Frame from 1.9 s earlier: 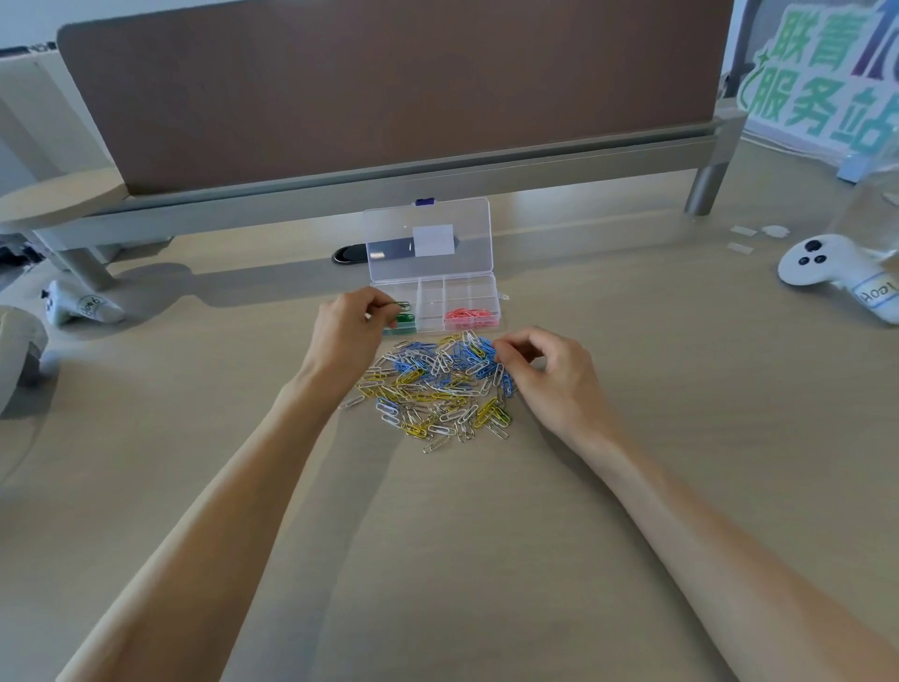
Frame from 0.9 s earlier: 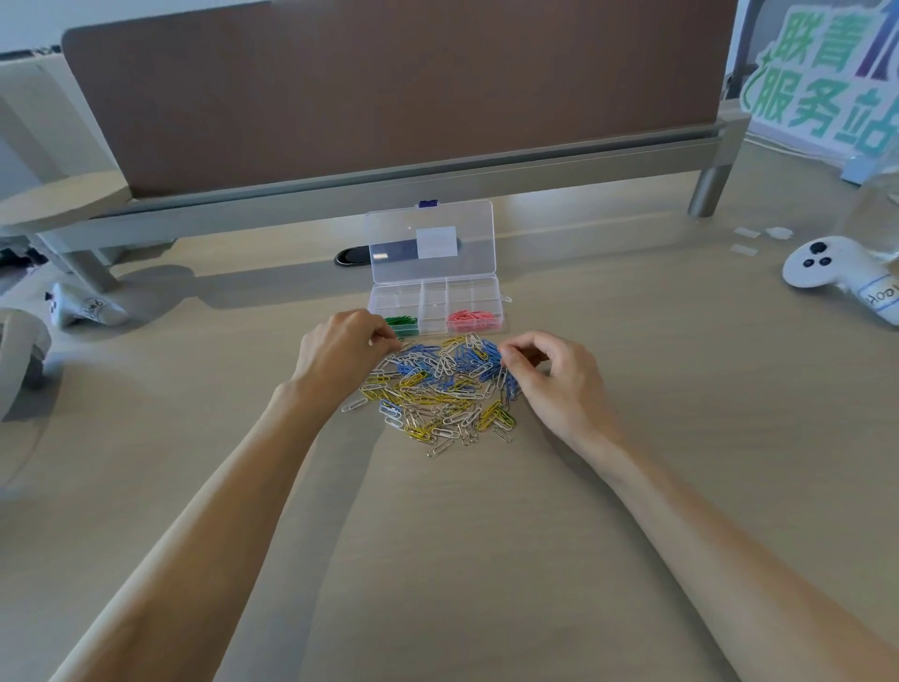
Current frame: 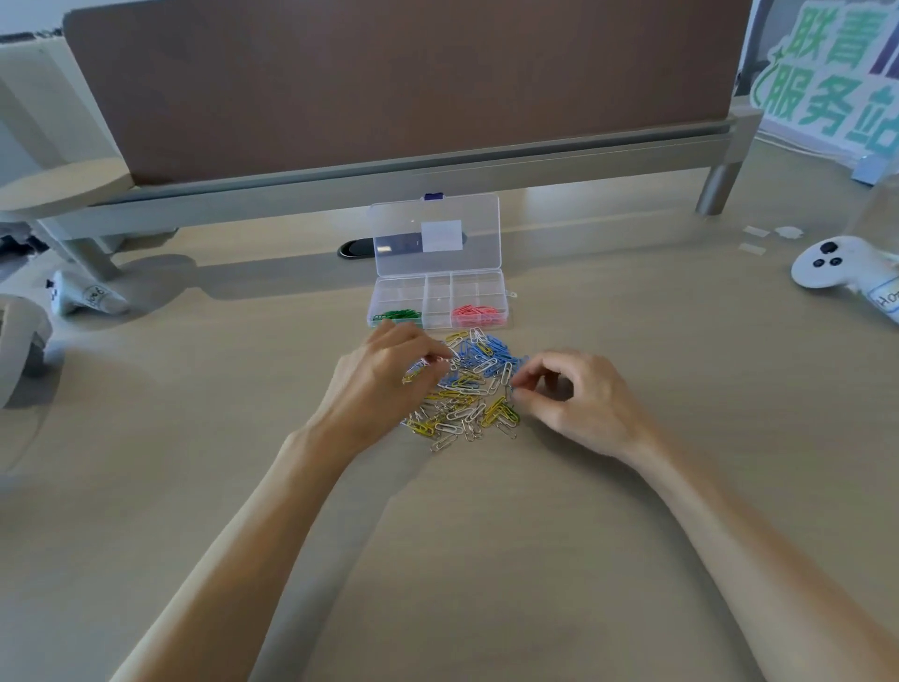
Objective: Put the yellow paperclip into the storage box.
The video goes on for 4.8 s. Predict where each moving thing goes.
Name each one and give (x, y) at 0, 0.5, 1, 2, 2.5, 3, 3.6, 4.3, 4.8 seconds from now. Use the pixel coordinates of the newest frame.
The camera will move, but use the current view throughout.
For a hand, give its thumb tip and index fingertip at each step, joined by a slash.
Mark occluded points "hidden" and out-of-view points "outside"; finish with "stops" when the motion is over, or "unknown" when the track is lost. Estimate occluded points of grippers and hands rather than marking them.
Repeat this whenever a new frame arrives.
green paperclip: (508, 413) (499, 408) (490, 402) (389, 314) (388, 329) hidden hidden hidden hidden
yellow paperclip: hidden (501, 406) (496, 404) (494, 308) (485, 295) (480, 298) hidden hidden hidden
left hand: (445, 362)/(450, 354) (478, 405)/(476, 400) (484, 398)/(484, 394) (382, 310)/(383, 316) (380, 337)/(384, 338) (374, 331)/(379, 331) (368, 331)/(376, 322) (355, 361)/(367, 354) (368, 376)/(374, 370)
right hand: (515, 394)/(513, 392) (515, 415)/(520, 411) (497, 408)/(504, 400) (504, 312)/(493, 296) (498, 291)/(486, 278) (492, 293)/(482, 278) (489, 298)/(485, 278) (461, 340)/(454, 327) (450, 340)/(456, 335)

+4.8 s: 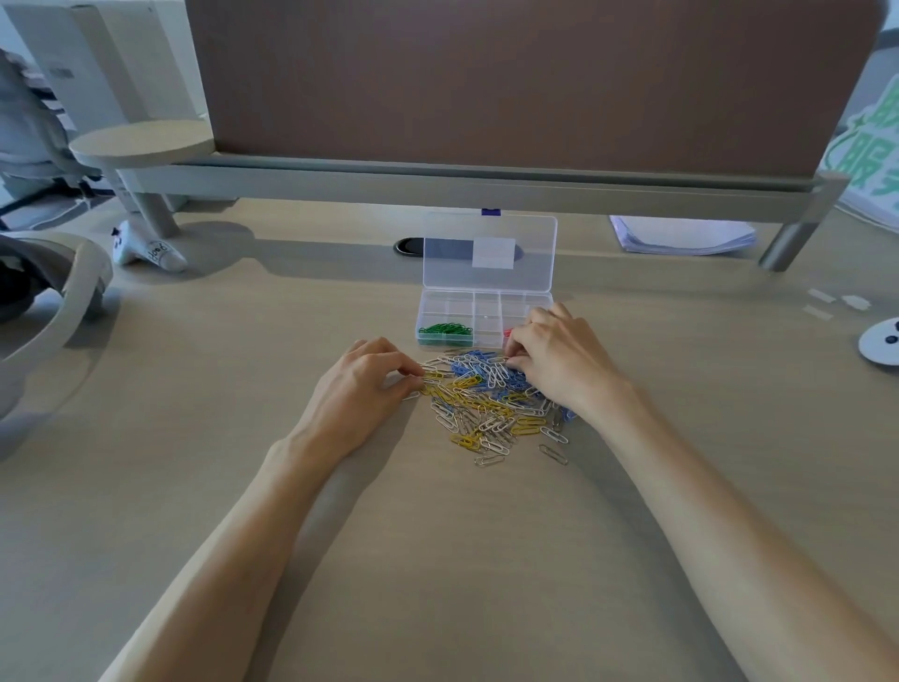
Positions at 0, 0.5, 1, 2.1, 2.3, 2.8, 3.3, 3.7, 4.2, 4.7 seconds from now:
yellow paperclip: hidden hidden hidden (433, 381) (441, 372) (453, 366) (483, 334) (515, 306) hidden hidden
left hand: (419, 375)/(425, 370) (414, 362)/(415, 367) (401, 359)/(403, 366) (426, 374)/(422, 375) (429, 362)/(426, 366) (437, 360)/(441, 347) (430, 347)/(439, 338) (422, 362)/(429, 362) (437, 392)/(444, 384) (437, 387)/(435, 386)
right hand: (504, 354)/(509, 350) (509, 350)/(516, 351) (504, 360)/(507, 357) (464, 373)/(456, 369) (453, 373)/(448, 366) (456, 367)/(458, 367) (492, 333)/(490, 338) (526, 303)/(521, 310) (459, 381)/(466, 379) (463, 383)/(467, 384)

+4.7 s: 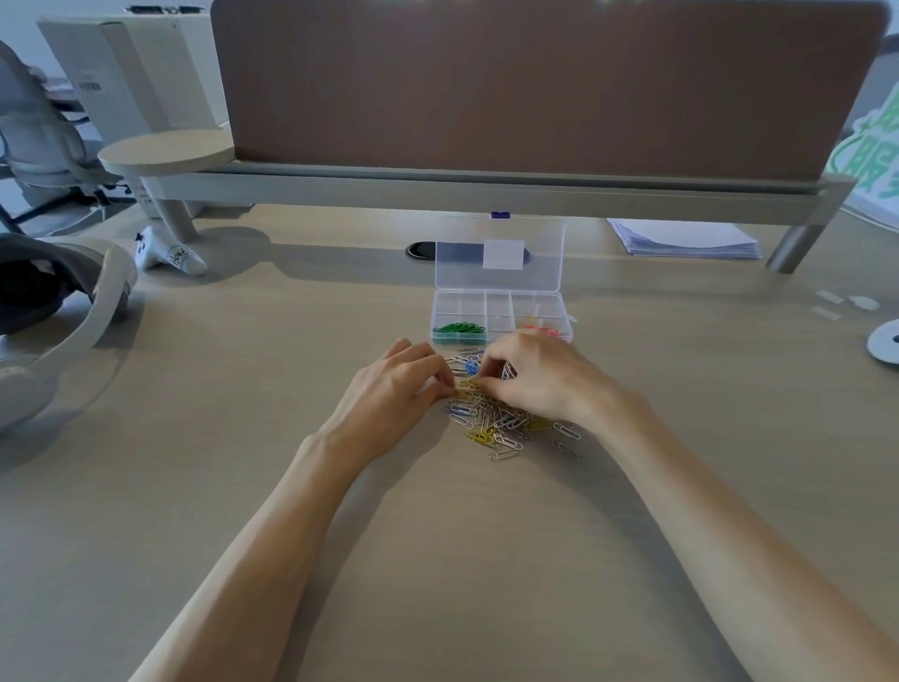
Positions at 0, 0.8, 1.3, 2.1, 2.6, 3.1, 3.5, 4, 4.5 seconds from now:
small bunch of yellow paperclips: (472, 382) (472, 365) (473, 363) (470, 364) (468, 370) (481, 357) (474, 364) (505, 347) (499, 352)
left hand: (452, 385)/(450, 383) (451, 386)/(458, 380) (461, 386)/(454, 382) (457, 365)/(458, 361) (467, 371)/(450, 364) (473, 380)/(464, 378) (456, 364)/(459, 366) (494, 378)/(481, 378) (484, 359)/(483, 370)
right hand: (477, 380)/(481, 382) (472, 362)/(476, 365) (475, 360)/(478, 360) (476, 369)/(471, 362) (469, 371)/(469, 365) (483, 362)/(483, 360) (480, 369)/(477, 364) (511, 347)/(511, 350) (504, 354)/(502, 354)

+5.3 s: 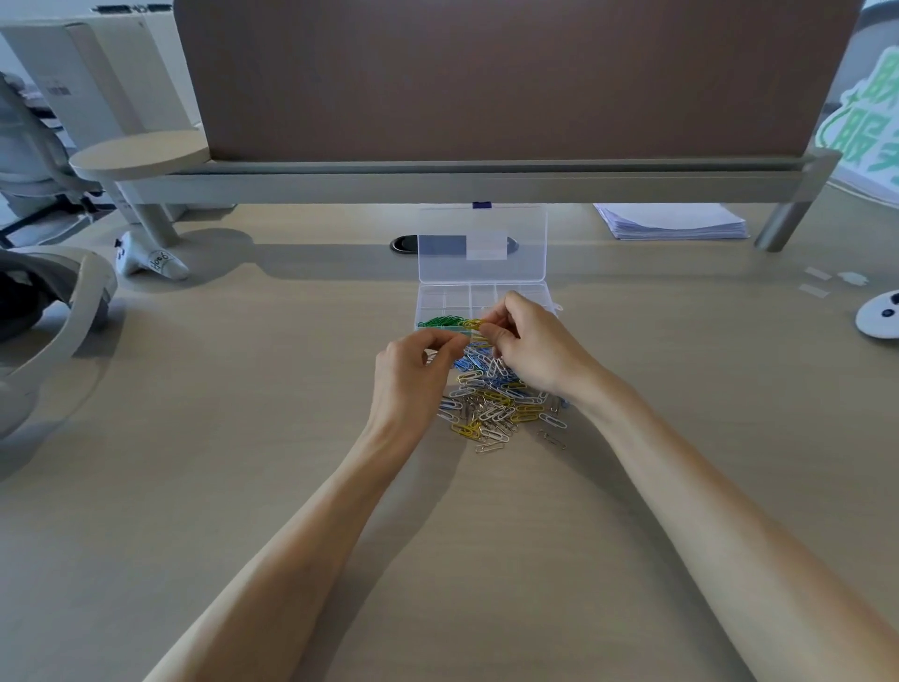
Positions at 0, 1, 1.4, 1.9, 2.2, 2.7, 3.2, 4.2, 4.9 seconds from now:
small bunch of yellow paperclips: (473, 328) (517, 311) stops
bunch of yellow paperclips: hidden hidden hidden (517, 415) (516, 413) (524, 412) (503, 405) (501, 403) (521, 389)
left hand: (465, 335)/(469, 338) (434, 347)/(449, 341) (462, 386)/(472, 377) (463, 424)/(469, 418) (466, 417)/(469, 419) (471, 400)/(473, 401) (489, 400)/(494, 395) (489, 401)/(482, 403) (513, 416)/(509, 405)
right hand: (480, 324)/(484, 329) (538, 290)/(525, 290) (523, 382)/(513, 379) (520, 423)/(534, 418) (522, 420)/(536, 419) (535, 411)/(548, 421) (512, 414)/(506, 407) (505, 411)/(503, 408) (535, 394)/(527, 392)

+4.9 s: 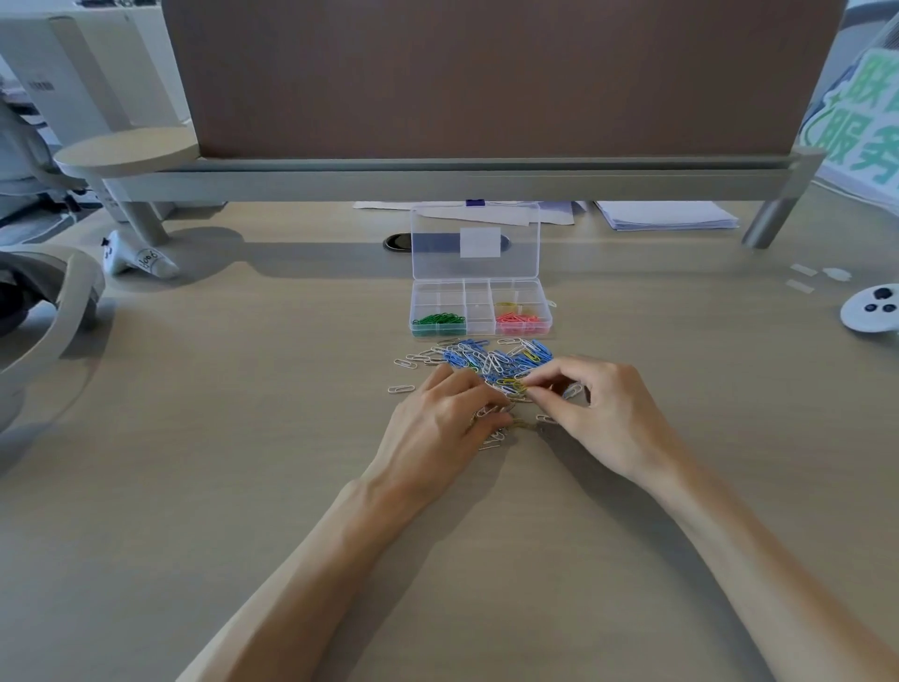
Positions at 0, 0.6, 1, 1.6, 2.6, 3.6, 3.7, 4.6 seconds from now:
bunch of yellow paperclips: (517, 385) (518, 410) (527, 388) (524, 390) (529, 385) stops
left hand: (509, 412)/(504, 401) (506, 404)/(510, 398) (480, 398)/(476, 378) (468, 410)/(462, 411) (484, 391)/(488, 388) (500, 378)/(499, 375) (503, 377)/(502, 373) (518, 375)/(521, 378)
right hand: (531, 390)/(523, 388) (527, 409)/(518, 403) (541, 389)/(536, 388) (538, 391)/(532, 389) (547, 385)/(539, 382) (546, 385)/(541, 385) (547, 383)/(543, 384) (543, 392)/(539, 390)

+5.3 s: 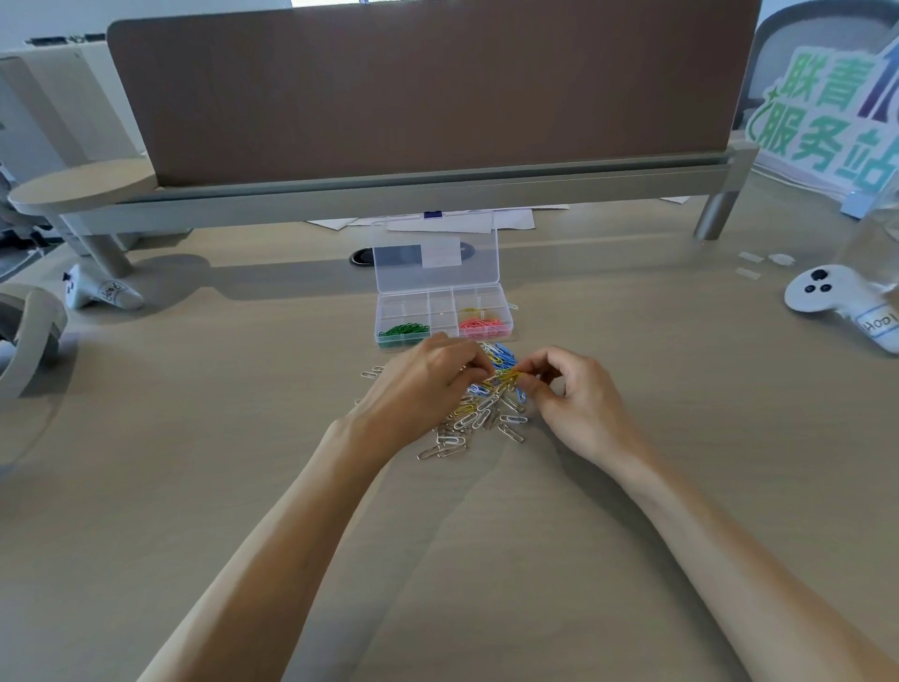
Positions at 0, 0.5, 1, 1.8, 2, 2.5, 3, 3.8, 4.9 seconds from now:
bunch of yellow paperclips: (508, 375) (520, 347) (486, 295) (481, 309) stops
few yellow paperclips: hidden hidden hidden (507, 343) (528, 347) (524, 352) (509, 351) (509, 351) (523, 346)
left hand: (482, 370)/(487, 372) (487, 374)/(492, 374) (475, 356)/(471, 360) (470, 339)/(481, 331) (484, 351)/(492, 345) (486, 351)/(486, 350) (485, 370)/(485, 365) (489, 358)/(488, 342) (501, 372)/(483, 371)
right hand: (519, 377)/(513, 376) (534, 348)/(527, 350) (496, 289)/(489, 291) (520, 347)/(513, 347) (542, 348)/(536, 351) (534, 352)/(528, 355) (520, 353)/(515, 354) (518, 356)/(512, 353) (532, 350)/(532, 347)

